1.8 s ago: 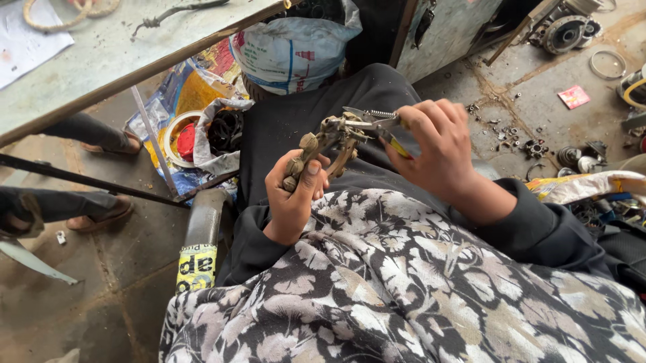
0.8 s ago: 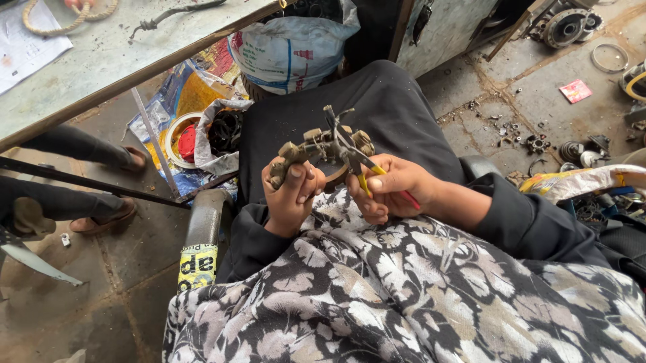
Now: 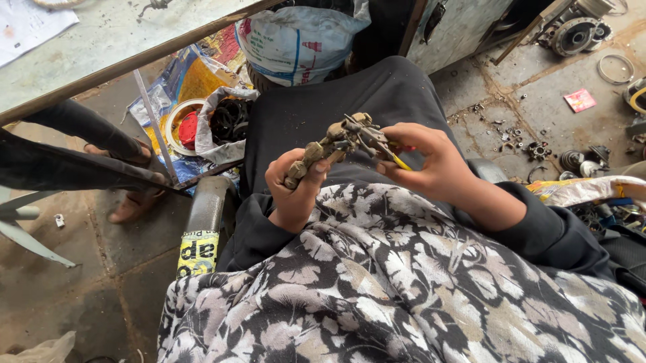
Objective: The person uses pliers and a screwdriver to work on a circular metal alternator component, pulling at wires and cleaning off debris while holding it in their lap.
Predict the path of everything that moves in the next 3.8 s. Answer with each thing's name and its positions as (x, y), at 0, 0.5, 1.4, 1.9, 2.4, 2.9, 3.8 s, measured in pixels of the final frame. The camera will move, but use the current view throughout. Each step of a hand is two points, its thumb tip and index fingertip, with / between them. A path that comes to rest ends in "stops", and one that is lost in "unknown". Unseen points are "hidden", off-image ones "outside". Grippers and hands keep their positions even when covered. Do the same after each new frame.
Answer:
circular metal alternator stator: (329, 147) (334, 147) (334, 148) (329, 152) (275, 116) (309, 134) (326, 142)
pliers with yellow and red handles: (384, 148) (404, 125) (396, 142) (381, 158) (364, 179) (387, 130) (382, 144)
left hand: (324, 163)/(324, 163) (329, 160)/(330, 168) (335, 157)/(336, 161) (307, 147)/(318, 164) (244, 116)/(259, 127) (291, 138)/(300, 149) (319, 147)/(324, 161)
right hand: (380, 169)/(377, 138) (409, 132)/(417, 106) (393, 164)/(389, 140) (403, 169)/(382, 188) (368, 200)/(356, 188) (388, 140)/(397, 114) (388, 159)/(376, 169)

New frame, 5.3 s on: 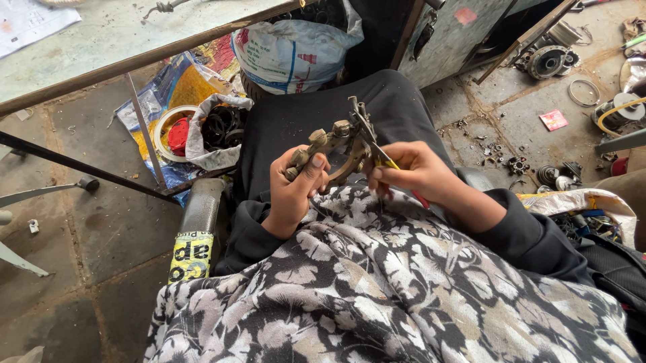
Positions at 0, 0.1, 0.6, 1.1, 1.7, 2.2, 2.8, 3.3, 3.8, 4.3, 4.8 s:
circular metal alternator stator: (327, 151) (326, 152) (324, 146) (325, 145) (328, 144) (330, 149) (329, 145) (325, 145) (330, 153) (322, 152) (330, 186)
pliers with yellow and red handles: (380, 154) (378, 154) (382, 159) (383, 151) (378, 150) (395, 147) (380, 144) (391, 145) (406, 145) (392, 142) (406, 186)
left hand: (319, 156)/(323, 171) (316, 155)/(320, 170) (306, 154)/(316, 167) (303, 151)/(314, 166) (312, 153)/(320, 166) (306, 140)/(322, 155) (312, 149)/(322, 161) (324, 155)/(326, 161) (334, 161)/(327, 170) (324, 163)/(312, 171) (328, 191)/(320, 196)
right hand: (377, 172)/(367, 170) (381, 176)/(370, 183) (378, 180)/(370, 157) (380, 167)/(385, 138) (377, 166)/(382, 137) (388, 151)/(404, 130) (384, 151)/(388, 129) (395, 153)/(399, 130) (413, 147)/(409, 129) (413, 129)/(406, 120) (421, 205)/(402, 190)

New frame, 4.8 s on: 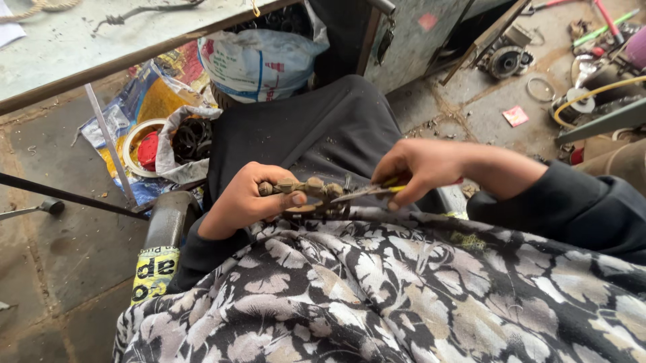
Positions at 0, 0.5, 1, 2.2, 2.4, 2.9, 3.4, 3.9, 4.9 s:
circular metal alternator stator: (305, 194) (309, 191) (300, 164) (293, 152) (295, 149) (279, 136) (282, 143) (275, 186) (293, 140)
pliers with yellow and red handles: (382, 189) (381, 196) (375, 175) (369, 189) (377, 194) (364, 153) (362, 176) (380, 185) (387, 162)
left hand: (303, 200)/(296, 205) (306, 183)/(303, 194) (283, 145)/(292, 165) (305, 169)/(292, 163) (306, 178)/(293, 163) (266, 147)/(274, 151) (233, 133)/(257, 148) (233, 150)/(250, 181) (248, 130)/(275, 143)
right hand: (396, 207)/(378, 193) (396, 214)/(379, 205) (381, 194)/(374, 175) (371, 208)/(359, 177) (381, 219)/(360, 185) (371, 168)/(345, 165) (360, 196)/(342, 181) (374, 198)/(380, 173) (378, 180)/(389, 154)

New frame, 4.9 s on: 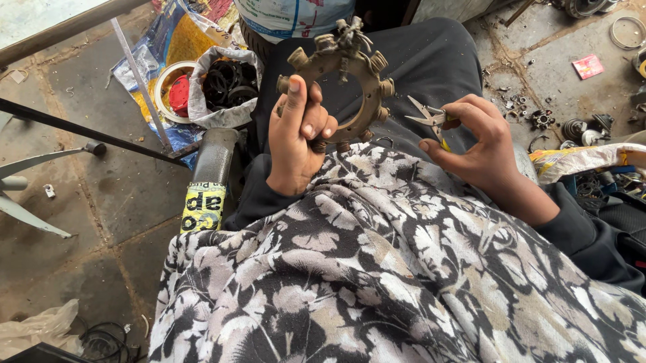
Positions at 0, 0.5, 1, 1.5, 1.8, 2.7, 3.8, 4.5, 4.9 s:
circular metal alternator stator: (336, 94) (342, 100) (346, 112) (344, 126) (346, 111) (363, 119) (358, 134) stops
pliers with yellow and red handles: (437, 123) (445, 118) (439, 129) (437, 146) (444, 137) (445, 125) (426, 149) (423, 137) (422, 135)
left hand: (288, 80)/(316, 97) (302, 95)/(326, 114) (288, 92)/(317, 117) (289, 94)/(314, 125) (294, 99)/(319, 116) (362, 137)/(357, 135) (343, 104)/(347, 127) (352, 106)/(353, 112) (357, 102)/(360, 115)
right hand: (424, 144)/(441, 115) (435, 135)/(455, 109) (431, 148)/(447, 119) (431, 166)/(439, 138) (433, 155)/(450, 131) (446, 141)/(455, 118) (430, 167)/(427, 151) (426, 156)/(423, 123) (424, 153)/(422, 122)

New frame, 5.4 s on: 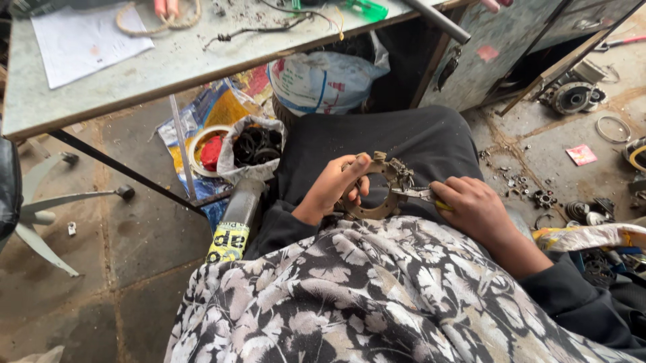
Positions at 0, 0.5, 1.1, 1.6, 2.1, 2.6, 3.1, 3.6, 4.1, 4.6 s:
circular metal alternator stator: (372, 188) (373, 188) (374, 189) (373, 186) (374, 178) (374, 161) (364, 157) (376, 164) (374, 160) (374, 167)
pliers with yellow and red handles: (426, 196) (430, 197) (422, 204) (421, 198) (412, 182) (411, 161) (412, 151) (429, 162) (429, 164) (438, 169)
left hand: (364, 157)/(374, 172) (371, 167)/(371, 175) (367, 162)/(368, 172) (361, 161)/(357, 171) (353, 151)/(359, 161) (348, 138)/(354, 148) (355, 148)/(358, 148) (362, 150)/(367, 155) (374, 162)/(373, 152) (374, 169)/(374, 160)
right hand: (438, 206)/(433, 187) (439, 207)/(436, 191) (429, 211)/(420, 197) (417, 207)/(412, 197) (405, 190)/(398, 185) (406, 168)/(399, 172) (409, 163)/(405, 168) (422, 176)/(415, 179) (425, 177)/(424, 188) (430, 182)/(438, 174)

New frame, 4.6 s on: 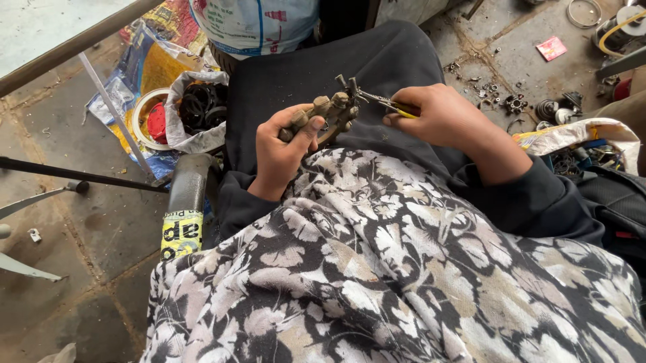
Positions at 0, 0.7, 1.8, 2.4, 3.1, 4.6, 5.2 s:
circular metal alternator stator: (320, 118) (296, 107) (294, 128) (296, 114) (287, 110) (299, 120) (300, 127)
pliers with yellow and red handles: (395, 106) (382, 119) (373, 139) (371, 125) (381, 119) (389, 115) (384, 137)
left hand: (320, 121)/(319, 109) (264, 113)/(268, 101) (289, 144)/(286, 121) (267, 115)/(275, 105) (240, 93)/(263, 77) (270, 125)/(273, 115) (260, 107)/(268, 127)
right hand: (387, 124)/(396, 112) (392, 136)/(377, 152) (378, 151)/(378, 173) (362, 133)/(382, 131) (368, 128)/(377, 110) (393, 128)/(405, 114) (382, 156)/(390, 151)

